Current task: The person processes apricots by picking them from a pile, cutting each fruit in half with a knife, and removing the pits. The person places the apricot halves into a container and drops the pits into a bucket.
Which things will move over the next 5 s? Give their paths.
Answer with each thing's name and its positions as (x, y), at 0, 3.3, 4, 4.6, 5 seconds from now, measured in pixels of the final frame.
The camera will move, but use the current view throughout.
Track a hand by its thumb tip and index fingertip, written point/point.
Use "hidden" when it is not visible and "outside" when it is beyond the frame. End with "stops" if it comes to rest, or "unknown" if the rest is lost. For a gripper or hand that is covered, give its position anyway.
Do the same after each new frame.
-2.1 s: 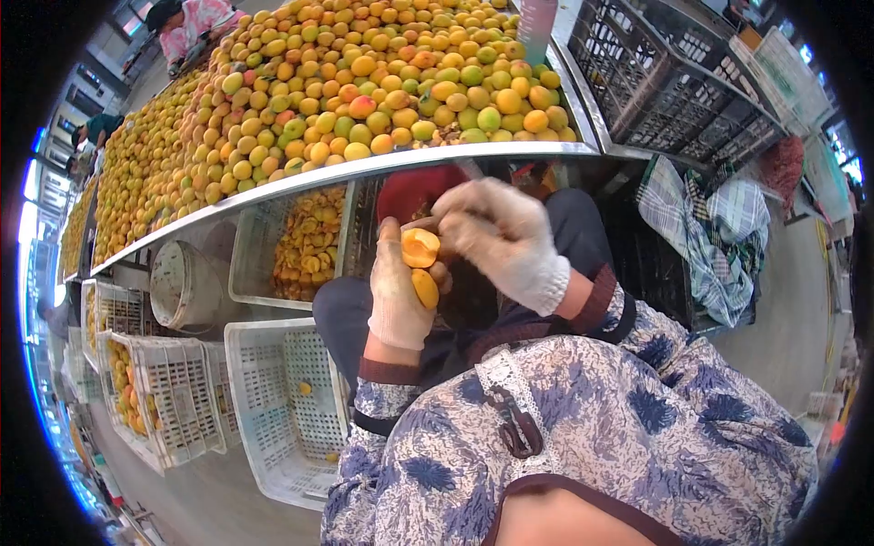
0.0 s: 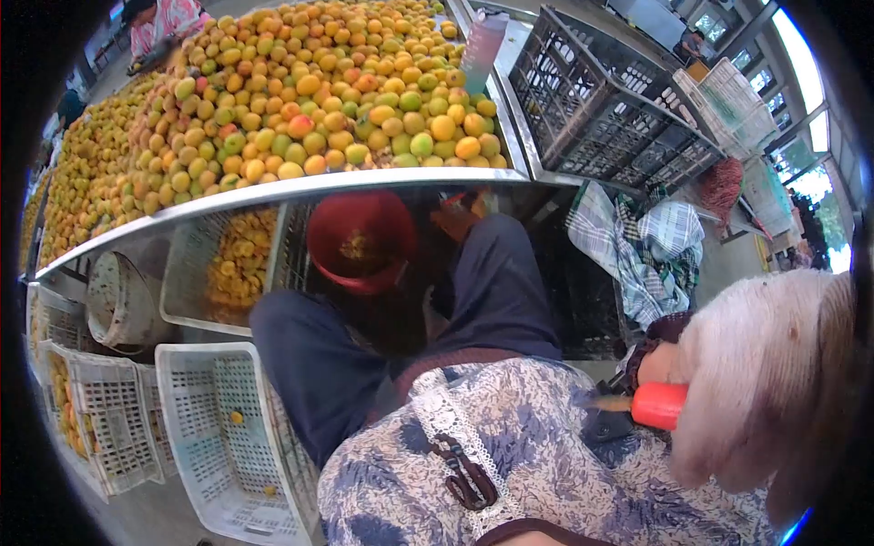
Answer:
curved knife with red handle: (658, 405) hidden (528, 148) (402, 7) (378, 75)
right hand: (798, 368)/(718, 150) (495, 212)/(500, 204) (504, 143)/(522, 159) outside/(384, 1) (379, 69)/(368, 68)

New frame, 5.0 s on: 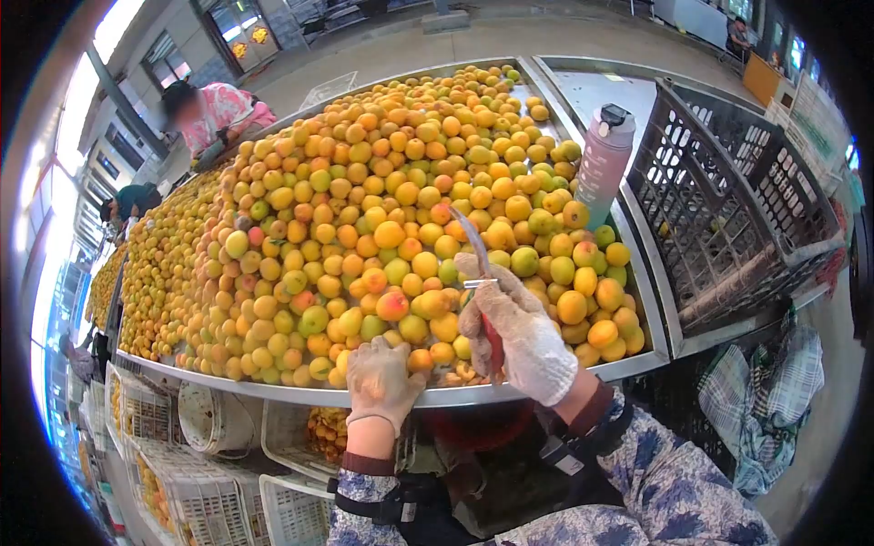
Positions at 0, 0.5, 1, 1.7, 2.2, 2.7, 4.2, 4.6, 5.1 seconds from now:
curved knife with red handle: (485, 291) (454, 320) (426, 372) (415, 371) (408, 390) (396, 398) (394, 384) (398, 397) (398, 403)
yellow-orange apricot: (421, 362) (398, 352) (397, 385) (397, 377) (392, 388) (385, 399) (369, 377) (368, 383) (379, 388)
left hand: (422, 374)/(405, 357) (404, 363)/(391, 342) (410, 395)/(404, 356) (391, 372)/(404, 358) (364, 380)/(395, 378) (347, 371)/(379, 369) (358, 376)/(362, 351) (337, 382)/(373, 362) (346, 375)/(376, 356)
right hand: (486, 288)/(467, 272) (446, 350)/(444, 325) (426, 395)/(418, 350) (422, 393)/(423, 337) (418, 406)/(416, 356) (400, 420)/(393, 378) (396, 408)/(410, 359) (398, 414)/(413, 362) (400, 417)/(413, 363)

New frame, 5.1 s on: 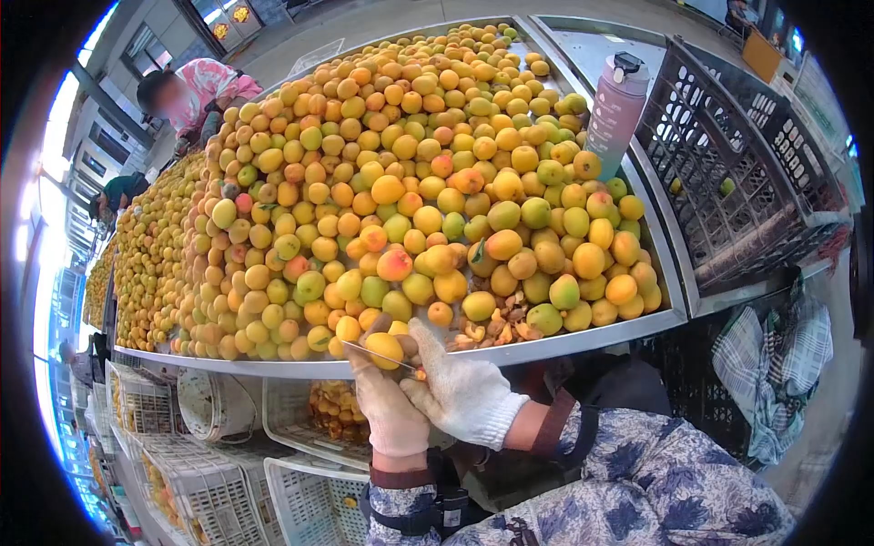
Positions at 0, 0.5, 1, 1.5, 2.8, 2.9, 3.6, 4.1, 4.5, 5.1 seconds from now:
curved knife with red handle: (407, 366) (405, 353) hidden hidden (455, 369) (456, 369) (434, 367) (439, 367) (443, 367) (471, 302)
yellow-orange apricot: (384, 351) (374, 341) (378, 341) (370, 345) (444, 364) (445, 364) (420, 354) (439, 363) (443, 365) (407, 342)
left hand: (347, 338)/(380, 315) (369, 344)/(365, 311) (378, 335)/(378, 314) (348, 335)/(375, 313) (472, 372)/(437, 333) (472, 372)/(437, 331) (409, 345)/(424, 326) (461, 362)/(441, 332) (457, 364)/(445, 331) (427, 344)/(399, 314)
right hand: (410, 382)/(421, 320) (413, 376)/(420, 320) (420, 369)/(423, 324) (419, 379)/(420, 326) (464, 379)/(451, 372) (465, 379)/(452, 372) (451, 374)/(449, 355) (452, 376)/(447, 365) (460, 376)/(457, 366) (449, 337)/(456, 336)

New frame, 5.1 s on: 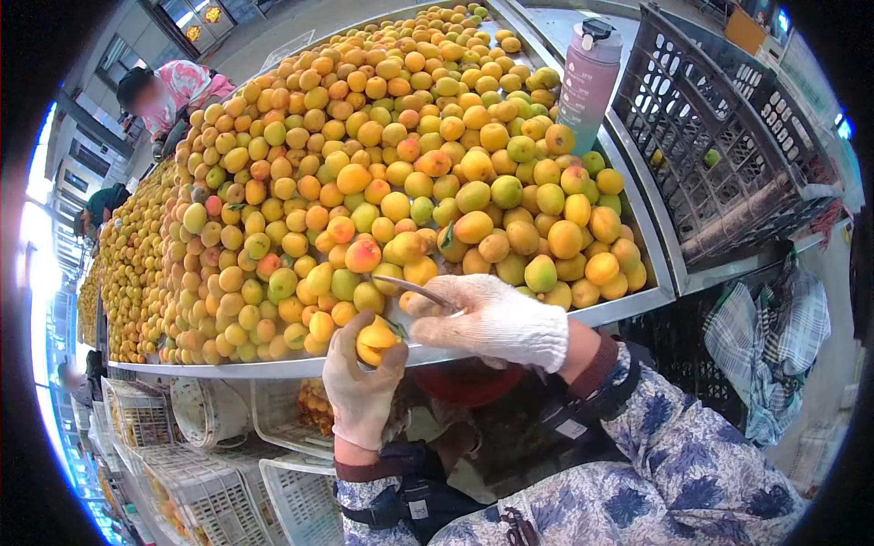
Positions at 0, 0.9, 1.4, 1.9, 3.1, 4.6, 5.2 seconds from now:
curved knife with red handle: (434, 298) (385, 361) (511, 242) (534, 229) (490, 266) hidden (509, 225)
yellow-orange apricot: (376, 341) (371, 352) (392, 362) (454, 371) (450, 404) (273, 379) hidden
left hand: (396, 343)/(366, 313) (318, 343)/(351, 305) (338, 336)/(404, 327) (418, 333)/(469, 353) (416, 347)/(465, 399) (233, 366)/(260, 353) (284, 349)/(277, 341)
right hand: (410, 338)/(424, 333) (391, 395)/(384, 349) (491, 220)/(464, 196) (505, 223)/(464, 227) (491, 215)/(478, 250) (452, 368)/(441, 357) (492, 213)/(482, 193)

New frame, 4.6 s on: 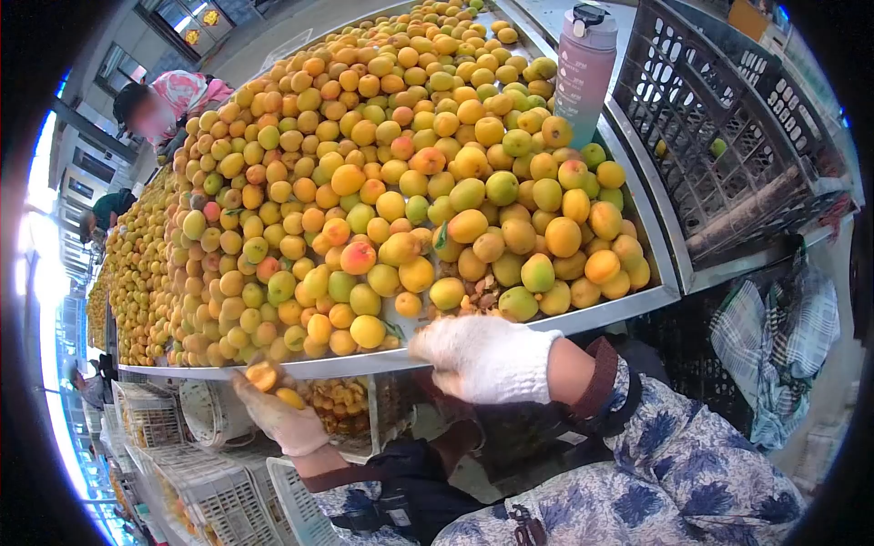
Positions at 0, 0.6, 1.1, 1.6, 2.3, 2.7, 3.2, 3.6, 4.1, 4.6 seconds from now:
curved knife with red handle: hidden (499, 225) (530, 158) (450, 223) (385, 312) (378, 329) (396, 323) (398, 338) (392, 354) (393, 348)
small orange apricot: (407, 304) (407, 304) (407, 304) (385, 303) (358, 335) (350, 342) (374, 337) (379, 351) (378, 362) (359, 339)
left hand: (231, 371)/(258, 357) (281, 353)/(275, 344) (386, 317)/(367, 304) (397, 312)/(376, 291) (356, 347)/(357, 301) (326, 347)/(340, 306) (342, 339)/(379, 309) (361, 353)/(383, 327) (353, 348)/(378, 339) (318, 345)/(348, 309)
right hand: (444, 372)/(434, 360) (480, 214)/(471, 192) (521, 163)/(507, 150) (450, 239)/(432, 216) (387, 337)/(375, 287) (385, 350)/(373, 294) (401, 347)/(394, 288) (411, 360)/(409, 290) (391, 380)/(374, 343) (389, 372)/(405, 302)

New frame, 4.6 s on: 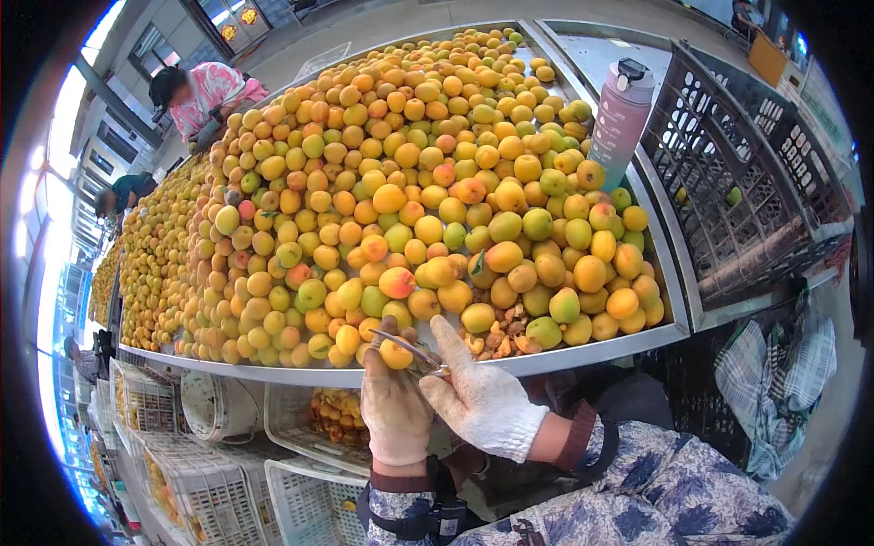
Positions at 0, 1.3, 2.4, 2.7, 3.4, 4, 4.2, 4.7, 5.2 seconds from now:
curved knife with red handle: (432, 363) (414, 370) (399, 387) (394, 375) (403, 378) (410, 380) (419, 379) (436, 382) (413, 371)
small orange apricot: (396, 352) (391, 358) (382, 371) (403, 373) (424, 370) (418, 377) (422, 377) (439, 382) (426, 371)
left hand: (358, 353)/(387, 323) (385, 363)/(376, 333) (375, 374)/(372, 345) (415, 371)/(405, 352) (446, 378)/(418, 348) (440, 384)/(420, 362) (451, 388)/(425, 362) (464, 386)/(439, 362) (435, 372)/(428, 349)
right hand: (427, 385)/(445, 321) (417, 390)/(422, 327) (409, 404)/(397, 344) (428, 399)/(415, 350) (433, 397)/(432, 358) (435, 396)/(436, 368) (441, 392)/(443, 366) stops

